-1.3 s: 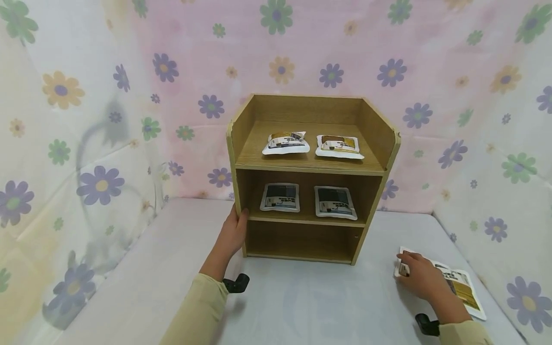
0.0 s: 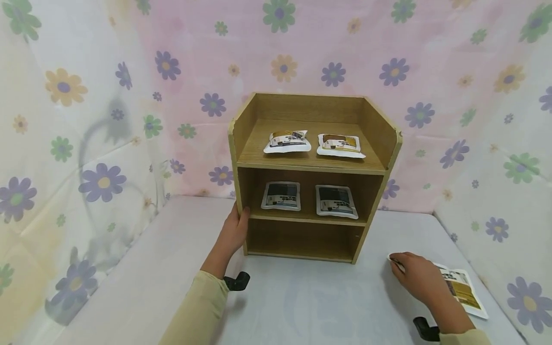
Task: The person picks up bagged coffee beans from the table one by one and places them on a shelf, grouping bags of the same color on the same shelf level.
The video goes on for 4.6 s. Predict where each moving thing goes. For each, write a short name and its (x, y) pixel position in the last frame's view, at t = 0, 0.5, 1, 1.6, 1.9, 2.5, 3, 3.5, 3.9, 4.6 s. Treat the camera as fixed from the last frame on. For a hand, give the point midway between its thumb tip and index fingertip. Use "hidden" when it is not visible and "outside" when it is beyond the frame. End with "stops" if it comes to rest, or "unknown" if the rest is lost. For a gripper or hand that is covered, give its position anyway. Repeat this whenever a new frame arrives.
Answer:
white and yellow coffee bag: (397, 265) (390, 268) (385, 274) (374, 271) (364, 267) (339, 253) (332, 245) (327, 247) (330, 244) (329, 240)
right hand: (384, 263) (382, 258) (376, 260) (364, 256) (354, 253) (334, 244) (325, 241) (317, 252) stops

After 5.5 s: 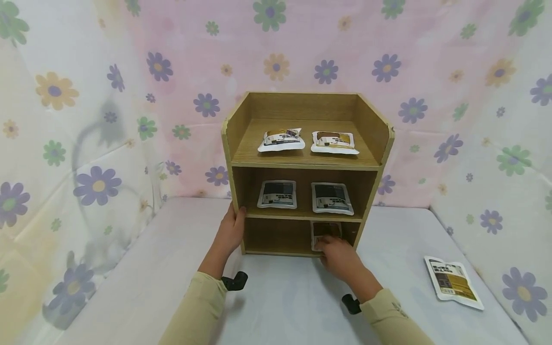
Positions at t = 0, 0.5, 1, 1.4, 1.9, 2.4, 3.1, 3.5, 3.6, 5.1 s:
right hand: (312, 253) (314, 256) (321, 258) (330, 262) (345, 266) (359, 270) (380, 274) (396, 277) (399, 278) (432, 284)

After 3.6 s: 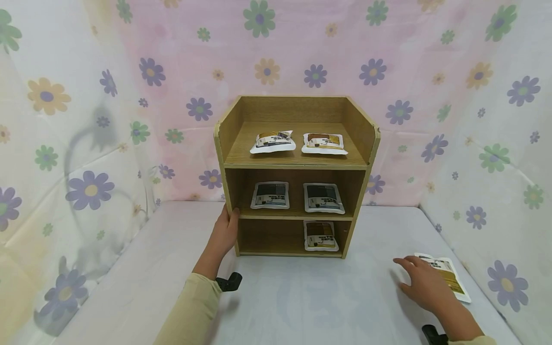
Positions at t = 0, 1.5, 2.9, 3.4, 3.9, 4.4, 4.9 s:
white and yellow coffee bag: (442, 277) (440, 274) (438, 260) (424, 257) (407, 256) (389, 258) (370, 260)
right hand: (390, 275) (422, 280) (433, 262) (421, 258) (407, 255) (391, 256) (371, 257)

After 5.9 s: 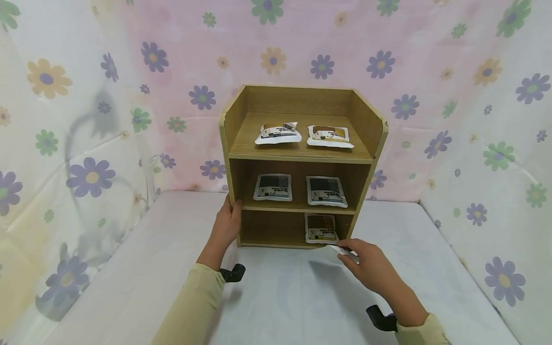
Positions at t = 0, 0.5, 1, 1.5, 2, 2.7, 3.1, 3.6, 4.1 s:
white and yellow coffee bag: (332, 252) (314, 250) (300, 247) (290, 243) (282, 239) (275, 238) (273, 235) (273, 234) (270, 229)
right hand: (331, 253) (311, 250) (299, 246) (287, 242) (278, 240) (269, 243) (265, 242) (262, 245) (259, 239)

